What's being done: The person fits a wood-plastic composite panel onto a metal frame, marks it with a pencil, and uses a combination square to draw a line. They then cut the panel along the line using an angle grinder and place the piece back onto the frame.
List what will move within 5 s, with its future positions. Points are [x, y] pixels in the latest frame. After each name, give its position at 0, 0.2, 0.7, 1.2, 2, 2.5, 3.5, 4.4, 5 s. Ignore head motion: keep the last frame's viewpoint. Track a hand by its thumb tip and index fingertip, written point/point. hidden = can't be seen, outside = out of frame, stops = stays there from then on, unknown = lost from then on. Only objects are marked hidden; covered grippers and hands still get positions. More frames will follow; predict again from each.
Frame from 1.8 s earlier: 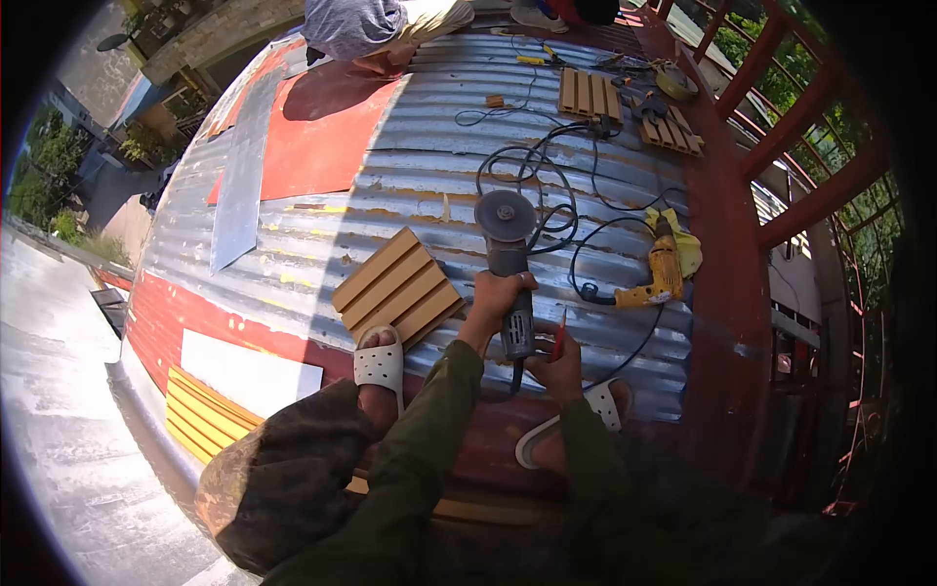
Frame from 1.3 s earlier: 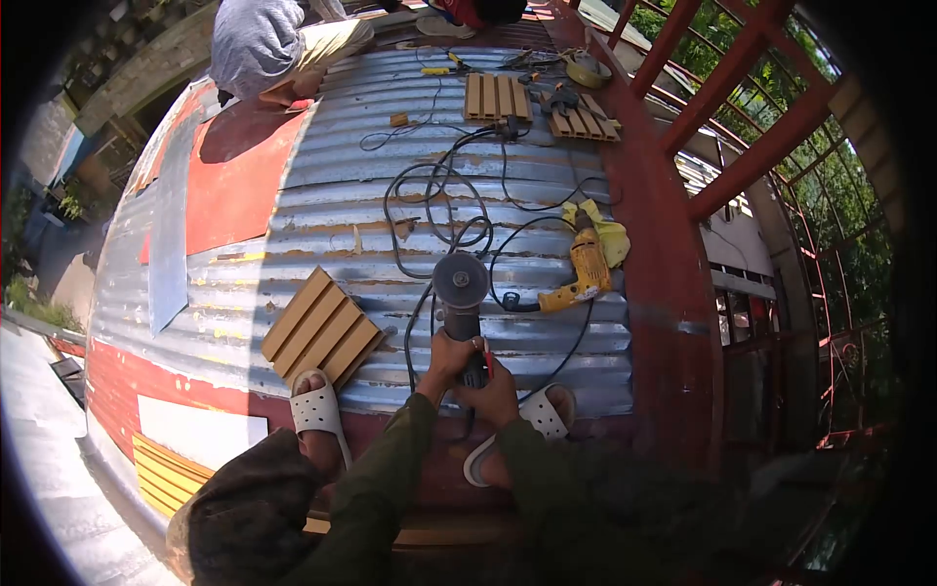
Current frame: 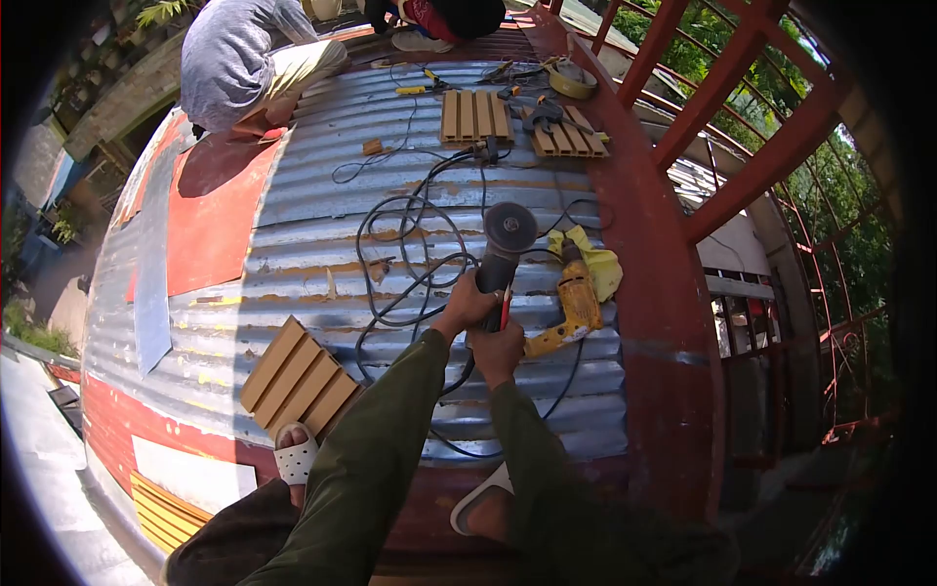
red pencil: [505, 309] [504, 292] [503, 305] [586, 290] outside outside [722, 406] [343, 322] [417, 399]
metal combination square: hidden hidden hidden hidden [572, 516] [572, 516] [651, 418] [262, 386] [365, 368]
left hand: [502, 296]/[487, 279] [505, 285]/[492, 268] [498, 296]/[489, 279] [506, 305]/[484, 280] [325, 205]/[340, 159] [238, 196]/[264, 142] [208, 419]/[198, 369] [246, 391]/[240, 380] [269, 411]/[241, 405]
right hand: [466, 321]/[483, 322] [470, 301]/[484, 304] [474, 307]/[484, 313] [566, 290]/[573, 294] outside outside [683, 381]/[706, 378] [309, 345]/[328, 336] [388, 415]/[393, 417]

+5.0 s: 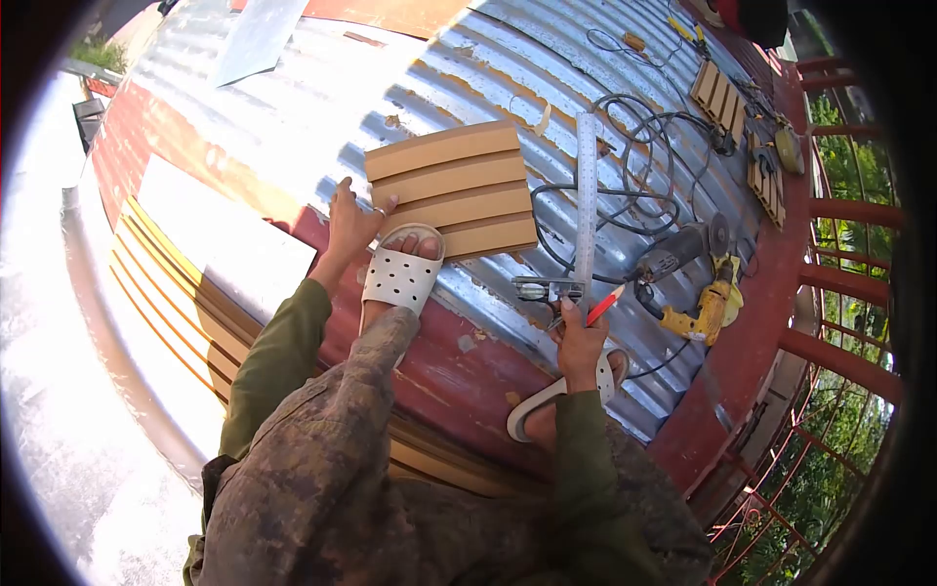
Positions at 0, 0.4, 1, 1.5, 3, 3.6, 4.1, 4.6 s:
red pencil: [605, 305] [624, 277] [610, 297] [599, 293] [531, 225] stops
metal combination square: [583, 242] [606, 220] [587, 238] [569, 233] [483, 185] stops
tan grooved composite panel piece: [451, 190] [448, 189] [447, 169] stops
left hand: [396, 200]/[354, 173] [405, 192]/[371, 192] [392, 180]/[388, 197] [397, 185]/[364, 174] [468, 243]/[463, 148] [475, 230]/[466, 143] [470, 224]/[465, 144] [468, 223]/[467, 144]
right hand: [563, 299]/[560, 302] [585, 263]/[584, 270] [573, 287]/[570, 294] [567, 281]/[557, 289] [496, 221]/[491, 235] stops

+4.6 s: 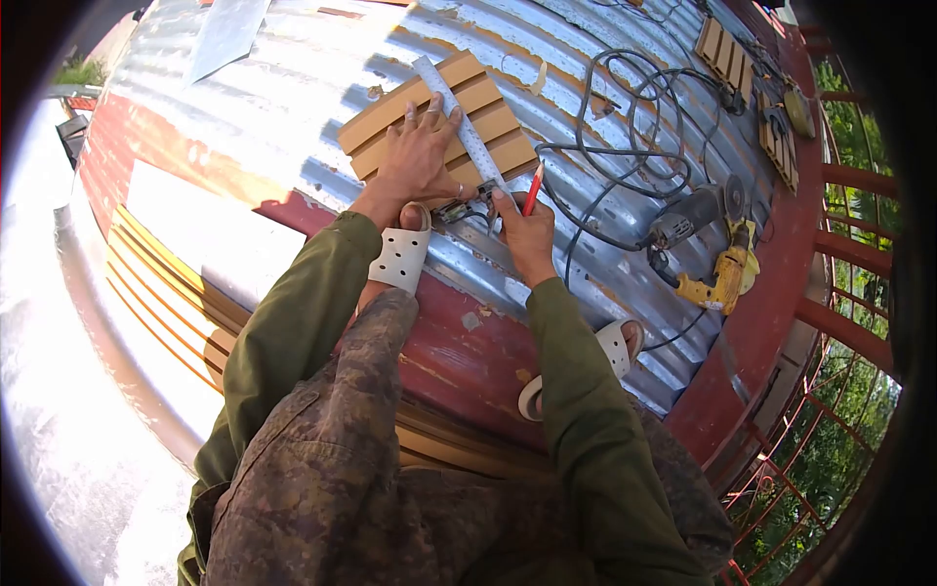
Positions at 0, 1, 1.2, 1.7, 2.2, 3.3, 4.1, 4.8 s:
red pencil: [533, 189] [536, 190] [531, 191] [537, 163] [585, 160] [451, 80] [535, 220] [793, 261]
metal combination square: [473, 145] [464, 139] [462, 139] [455, 142] [457, 146] [443, 141] [441, 148] [455, 152]
left hand: [463, 194]/[456, 109] [463, 194]/[457, 108] [464, 194]/[457, 108] [463, 194]/[456, 110] [461, 193]/[454, 110] [464, 194]/[452, 111] [465, 195]/[451, 110] [468, 200]/[462, 191]
right hand: [495, 190]/[495, 210] [496, 190]/[496, 212] [496, 190]/[500, 207] [536, 188]/[543, 155] [555, 152]/[574, 123] [442, 80]/[442, 66] [524, 215]/[525, 202] [757, 324]/[779, 290]

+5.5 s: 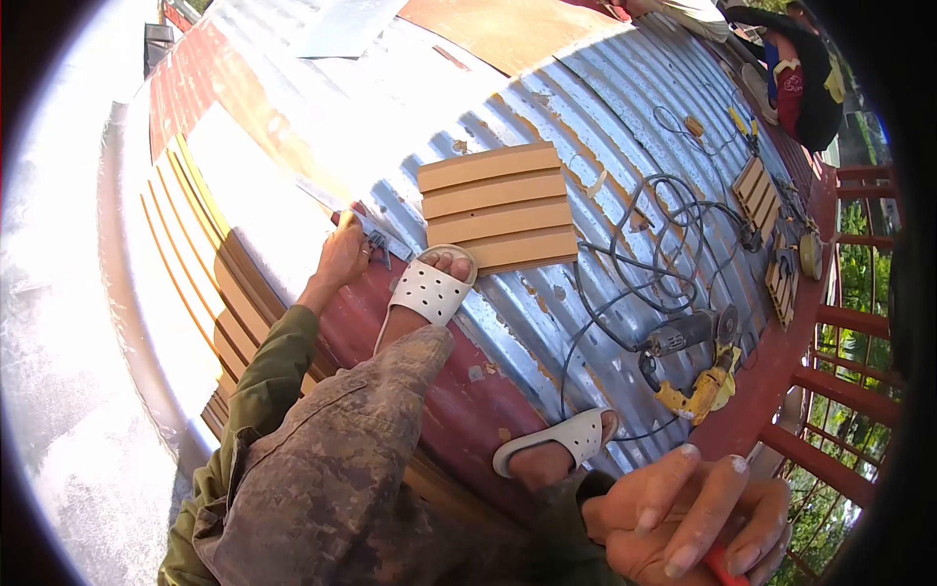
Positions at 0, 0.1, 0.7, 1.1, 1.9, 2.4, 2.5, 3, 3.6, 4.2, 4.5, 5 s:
tan grooved composite panel piece: [496, 208] [496, 208] [496, 208] [496, 208] [492, 194] [467, 130] [478, 135] [506, 176] [500, 168] [514, 99] [532, 89] [500, 253]
small dark wooden block: hidden hidden hidden hidden [517, 257] [535, 217] [536, 218] [503, 263] [497, 253] [505, 263] [505, 263] hidden
left hand: [362, 242]/[359, 237] [366, 246]/[360, 244] [366, 247]/[360, 247] [413, 226]/[398, 208] [441, 162]/[435, 177] [410, 117]/[402, 132] [418, 116]/[407, 126] [446, 145]/[441, 146] [440, 150]/[434, 151] [459, 7]/[421, 8] [487, 0]/outside [457, 253]/[440, 251]

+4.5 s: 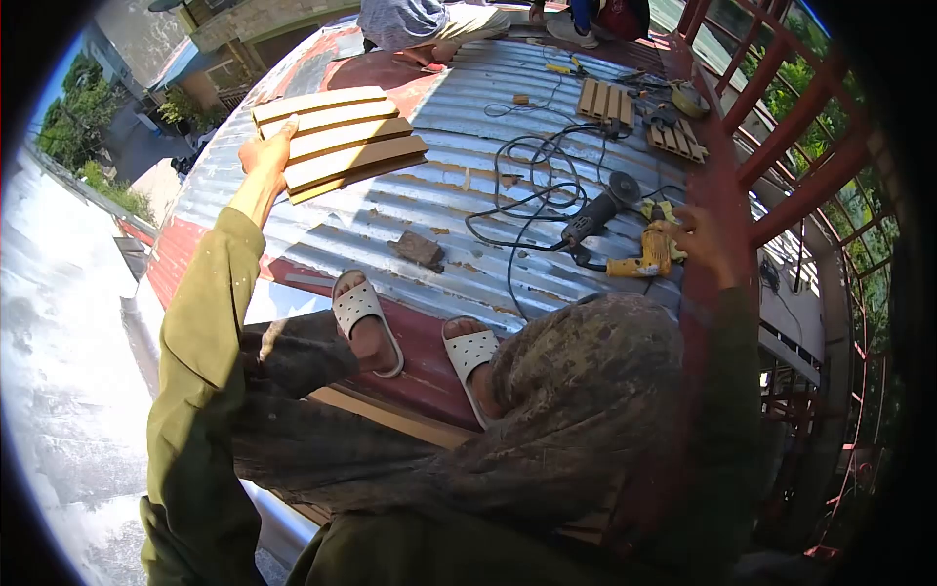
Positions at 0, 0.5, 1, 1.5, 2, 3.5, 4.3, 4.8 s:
dark grey angle grinder: [597, 212] [597, 212] [596, 211] [601, 222] [587, 220] [498, 208] [483, 212] [496, 241]
tan grooved composite panel piece: [340, 142] [419, 252] [419, 249] [419, 251] [420, 250] [404, 248] stops
left hand: [299, 123]/[288, 131] [387, 261]/[383, 272] [393, 255]/[379, 271] [397, 260]/[389, 275] [401, 267]/[369, 280] [521, 292]/[502, 255] [502, 290]/[486, 251] [422, 278]/[377, 236]
right hand: [667, 225]/[673, 213] [635, 281]/[640, 278] [598, 213]/[611, 219] [596, 204]/[599, 209] [570, 251]/[578, 237] [501, 207]/[505, 215] [489, 211]/[492, 215] [500, 255]/[508, 237]

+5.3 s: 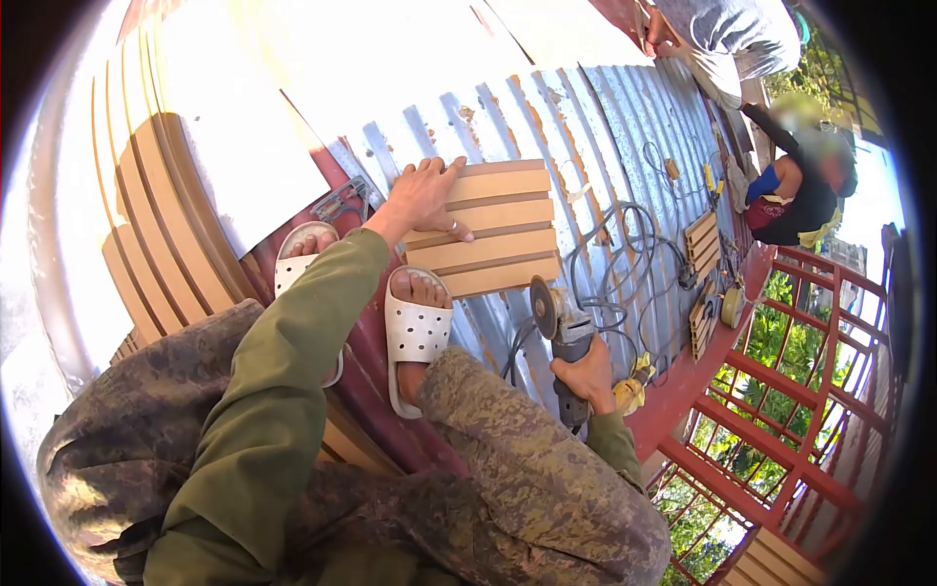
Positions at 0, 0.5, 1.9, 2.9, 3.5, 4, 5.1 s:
dark grey angle grinder: [570, 349] [569, 343] [566, 339] [566, 339] [565, 334] [564, 333] [563, 318]
right hand: [557, 358]/[573, 333] [556, 356]/[573, 331] [555, 353]/[573, 330] [553, 353]/[571, 330] [554, 347]/[572, 327] [553, 346]/[573, 325] [550, 330]/[569, 311]

